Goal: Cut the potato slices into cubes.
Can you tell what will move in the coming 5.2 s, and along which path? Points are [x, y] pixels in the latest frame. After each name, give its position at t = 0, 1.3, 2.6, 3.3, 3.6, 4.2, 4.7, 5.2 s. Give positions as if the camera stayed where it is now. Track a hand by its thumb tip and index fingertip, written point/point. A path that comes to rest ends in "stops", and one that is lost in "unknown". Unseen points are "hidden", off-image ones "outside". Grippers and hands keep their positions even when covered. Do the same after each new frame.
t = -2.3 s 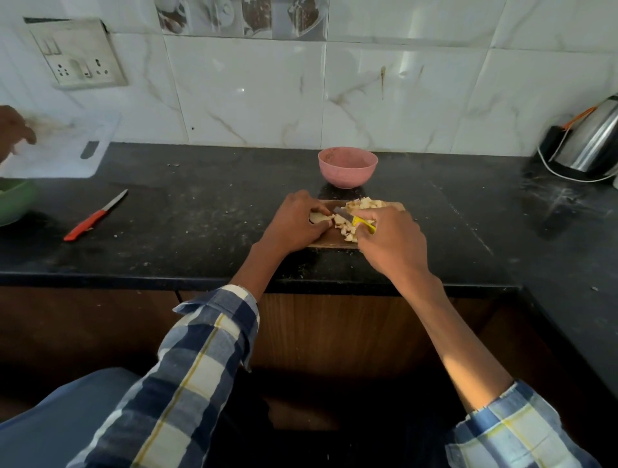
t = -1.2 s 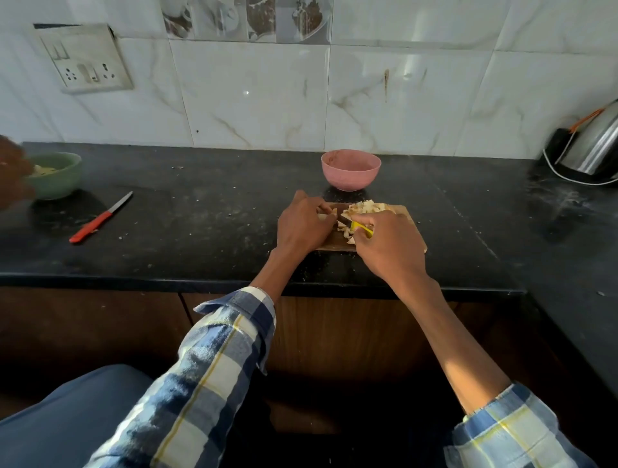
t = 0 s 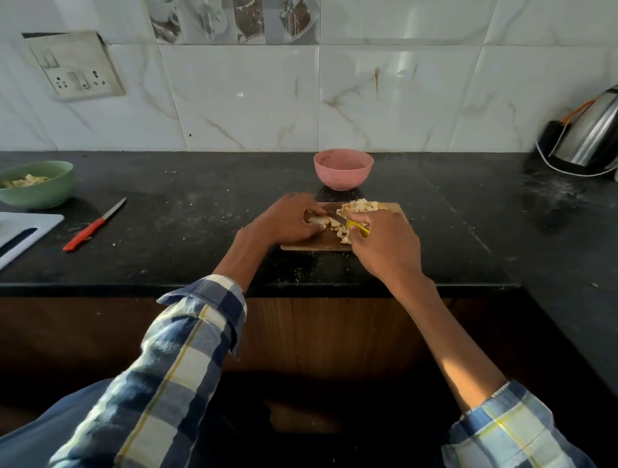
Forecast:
yellow-handled knife: [349, 223] [326, 228] [327, 232] [333, 235] [325, 231] [327, 238] stops
left hand: [322, 227]/[325, 217] [312, 225]/[309, 228] [315, 228]/[320, 227] [314, 226]/[316, 219] [308, 230]/[312, 233] [310, 229]/[313, 235] [313, 227]/[319, 228] [312, 224]/[318, 220]
right hand: [352, 222]/[353, 205] [333, 241]/[335, 237] [327, 254]/[330, 232] [336, 251]/[336, 230] [325, 243]/[327, 229] [329, 257]/[330, 238] stops

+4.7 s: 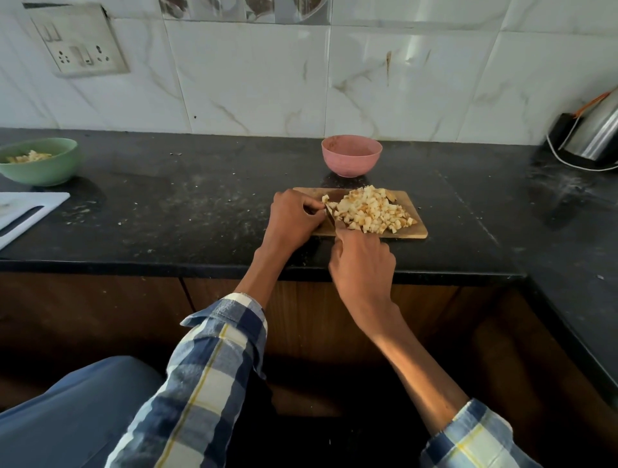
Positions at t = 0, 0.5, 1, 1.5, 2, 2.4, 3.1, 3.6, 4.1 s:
yellow-handled knife: [335, 223] [339, 225] [326, 219] [327, 222] [326, 222] [321, 219] [332, 221] [331, 217] [356, 204]
left hand: [320, 212]/[326, 213] [320, 209]/[326, 206] [312, 211]/[318, 208] [315, 211]/[321, 211] [311, 210]/[315, 201] [312, 210]/[317, 206] [321, 210]/[320, 201] [321, 212]/[324, 198] [316, 192]/[325, 186]
right hand: [338, 242]/[338, 224] [339, 243]/[341, 222] [327, 228]/[328, 215] [330, 244]/[332, 226] [325, 231]/[328, 211] [324, 234]/[323, 223] [337, 239]/[336, 217] [336, 232]/[334, 219] [362, 217]/[364, 192]

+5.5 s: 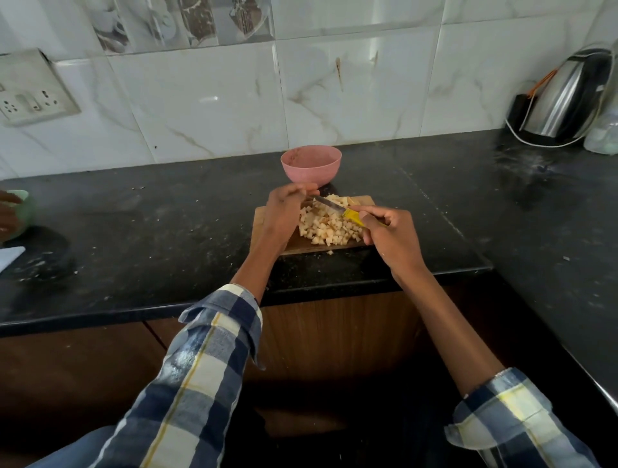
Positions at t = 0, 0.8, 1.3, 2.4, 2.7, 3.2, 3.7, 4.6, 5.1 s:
yellow-handled knife: [348, 213] [351, 216] [365, 165] [366, 173] [367, 174] [369, 172] [360, 162] [300, 215] [302, 216]
small potato slice: hidden hidden hidden [359, 198] [364, 195] [362, 190] [299, 191] [280, 221] [280, 222]
left hand: [302, 192]/[316, 189] [323, 200]/[325, 197] [322, 193]/[327, 195] [360, 202]/[352, 200] [357, 200]/[366, 196] [358, 188]/[369, 186] [303, 192]/[299, 185] [273, 223]/[281, 216] [271, 224]/[279, 215]
right hand: [365, 212]/[354, 206] [367, 214]/[358, 207] [377, 172]/[367, 171] [378, 180]/[371, 186] [378, 181]/[371, 188] [380, 183]/[372, 188] [373, 171]/[363, 175] [303, 212]/[306, 213] [304, 212]/[309, 213]

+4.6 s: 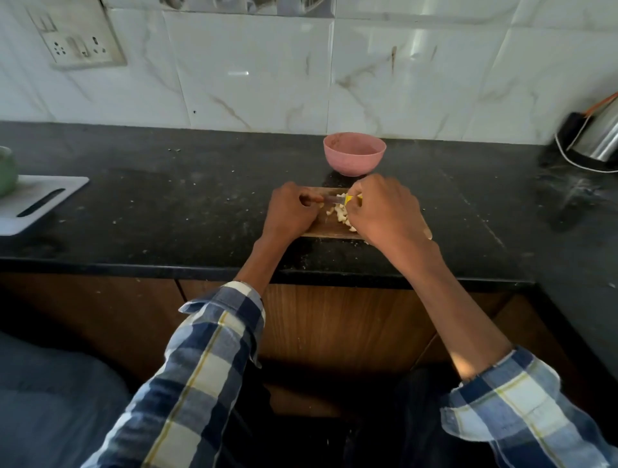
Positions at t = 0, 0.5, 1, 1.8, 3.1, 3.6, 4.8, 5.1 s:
yellow-handled knife: [346, 200] [348, 201] [341, 200] [335, 208] [338, 207] [336, 218] [381, 171] [420, 170]
left hand: [311, 204]/[320, 199] [308, 205]/[318, 197] [318, 204]/[320, 200] [316, 204]/[315, 206] [315, 204]/[317, 201] [312, 204]/[316, 205] [327, 184]/[327, 178] [347, 179]/[339, 182]
right hand: [350, 197]/[352, 198] [352, 197]/[354, 199] [341, 200]/[343, 204] [338, 211]/[344, 205] [340, 206]/[341, 209] [338, 220]/[345, 216] [391, 180]/[385, 174] [426, 181]/[416, 182]

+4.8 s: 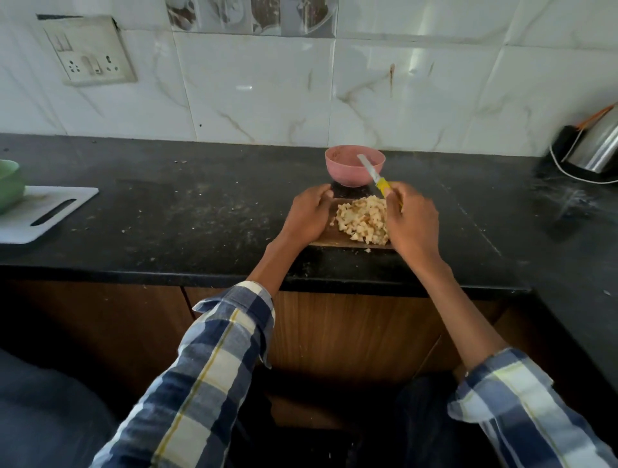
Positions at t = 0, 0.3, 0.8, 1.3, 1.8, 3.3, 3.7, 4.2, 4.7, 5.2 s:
yellow-handled knife: [380, 182] [418, 181] [404, 194] [411, 180] [345, 182] [347, 211] [342, 211] [335, 215] [345, 214] [336, 217]
round potato slice: [394, 206] [394, 206] [395, 205] [397, 186] [336, 197] [324, 215] stops
left hand: [328, 195]/[328, 189] [347, 189]/[340, 193] [359, 178]/[360, 190] [337, 181]/[344, 183] [325, 198]/[331, 193] [321, 215]/[321, 211] [320, 216]/[319, 213] [317, 217]/[312, 221] [322, 215]/[318, 209] [314, 217]/[315, 214]
right hand: [389, 191]/[384, 185] [424, 192]/[414, 193] [395, 204]/[396, 200] [400, 186]/[400, 186] [339, 200]/[334, 200] [348, 215]/[348, 198] [347, 210]/[348, 202] [342, 218]/[345, 213] [351, 215]/[357, 211] [339, 219]/[345, 212]

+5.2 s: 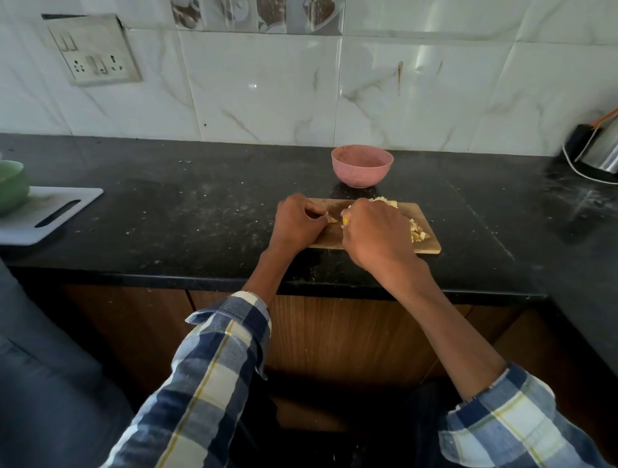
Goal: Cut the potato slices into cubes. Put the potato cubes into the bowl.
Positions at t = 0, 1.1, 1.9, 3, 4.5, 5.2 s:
yellow-handled knife: [344, 219] [363, 220] [359, 214] [344, 213] [367, 213] [454, 223]
left hand: [321, 218]/[322, 215] [331, 215]/[331, 210] [338, 216]/[336, 212] [328, 217]/[331, 214] [326, 213]/[325, 214] [345, 192]/[341, 209]
right hand: [347, 222]/[353, 215] [367, 224]/[368, 205] [358, 216]/[362, 205] [348, 216]/[351, 216] [373, 214]/[372, 201] [465, 235]/[459, 239]

